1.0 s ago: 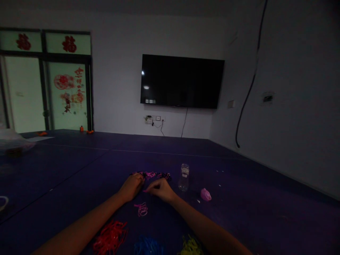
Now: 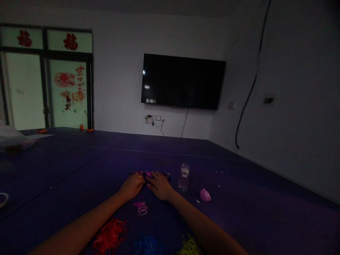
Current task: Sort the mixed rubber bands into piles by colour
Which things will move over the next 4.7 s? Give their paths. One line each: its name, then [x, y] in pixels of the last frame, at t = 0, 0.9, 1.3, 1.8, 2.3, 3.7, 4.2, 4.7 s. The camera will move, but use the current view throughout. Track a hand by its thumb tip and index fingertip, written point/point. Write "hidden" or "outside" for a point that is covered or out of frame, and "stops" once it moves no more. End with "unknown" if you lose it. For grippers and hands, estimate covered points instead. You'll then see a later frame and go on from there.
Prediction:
left hand: [142, 183]/[146, 186] [136, 179]/[143, 180] [143, 182]/[144, 185] [142, 183]/[143, 188] [141, 182]/[142, 188] [138, 188]/[137, 195] [138, 178]/[141, 181] [141, 182]/[143, 185]
right hand: [148, 186]/[146, 178] [151, 184]/[150, 184] [151, 185]/[148, 184] [151, 185]/[149, 187] [150, 185]/[147, 188] [150, 179]/[146, 182] [151, 185]/[147, 184] [148, 188]/[145, 181]

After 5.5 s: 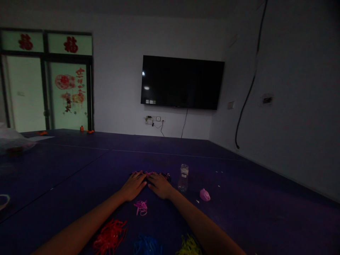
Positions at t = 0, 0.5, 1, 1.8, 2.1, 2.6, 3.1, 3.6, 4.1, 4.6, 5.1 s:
right hand: [148, 186]/[146, 178] [150, 184]/[147, 181] [150, 183]/[147, 180] [151, 182]/[150, 183] [151, 183]/[150, 184] [151, 182]/[151, 183] [150, 184]/[151, 185] [150, 184]/[149, 183] [149, 187]/[145, 182] [150, 186]/[145, 181] [149, 185]/[146, 185]

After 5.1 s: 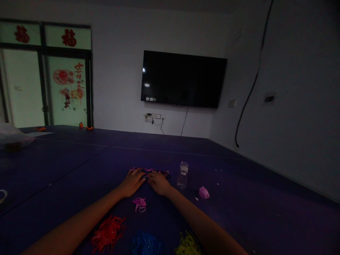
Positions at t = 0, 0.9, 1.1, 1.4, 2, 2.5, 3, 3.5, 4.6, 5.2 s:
left hand: [145, 180]/[146, 176] [137, 182]/[144, 184] [139, 184]/[142, 188] [143, 180]/[147, 179] [141, 178]/[143, 180] [138, 180]/[140, 178] [136, 178]/[141, 178] [136, 178]/[141, 179] [138, 179]/[140, 179] [137, 178]/[138, 177]
right hand: [148, 182]/[145, 181] [147, 187]/[143, 192] [150, 181]/[145, 186] [155, 180]/[146, 174] [154, 182]/[145, 175] [149, 192]/[135, 187] [149, 183]/[142, 181] [147, 184]/[142, 185] [159, 181]/[155, 175] [158, 181]/[155, 178]

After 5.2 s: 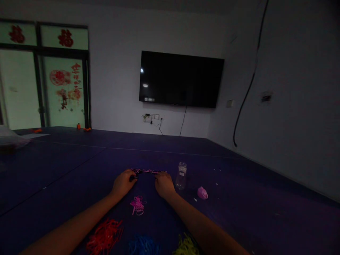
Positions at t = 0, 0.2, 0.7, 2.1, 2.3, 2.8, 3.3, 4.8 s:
left hand: [135, 179]/[137, 178] [136, 180]/[138, 178] [134, 178]/[139, 177] [134, 176]/[139, 172] [135, 177]/[140, 172] [133, 177]/[137, 175] [137, 179]/[140, 178] [138, 180]/[140, 181]
right hand: [157, 181]/[154, 179] [157, 181]/[154, 178] [157, 181]/[154, 179] [157, 181]/[154, 179] [156, 181]/[153, 178] [159, 180]/[156, 172] [155, 181]/[149, 177] [159, 177]/[153, 175]

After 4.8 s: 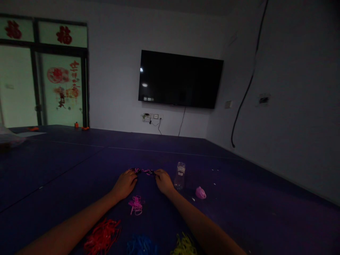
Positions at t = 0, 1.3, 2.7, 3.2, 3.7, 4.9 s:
left hand: [136, 179]/[139, 180] [136, 180]/[139, 181] [139, 179]/[139, 170] [138, 178]/[140, 172] [137, 178]/[136, 182] [140, 181]/[145, 181]
right hand: [157, 177]/[151, 175] [159, 179]/[153, 176] [155, 179]/[152, 171] [154, 180]/[148, 173] [148, 187]/[139, 180] [147, 187]/[140, 182]

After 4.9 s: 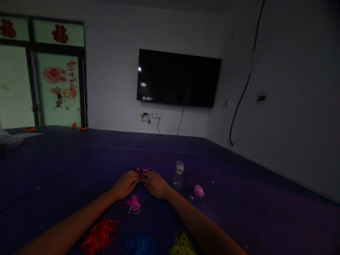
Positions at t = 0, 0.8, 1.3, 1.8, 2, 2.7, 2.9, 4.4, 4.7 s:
right hand: [146, 186]/[139, 181] [144, 186]/[141, 178] [144, 185]/[141, 178] [145, 183]/[140, 177] [148, 180]/[142, 176] [150, 179]/[145, 178] [149, 178]/[142, 176] [140, 194]/[135, 200] [142, 192]/[137, 197]

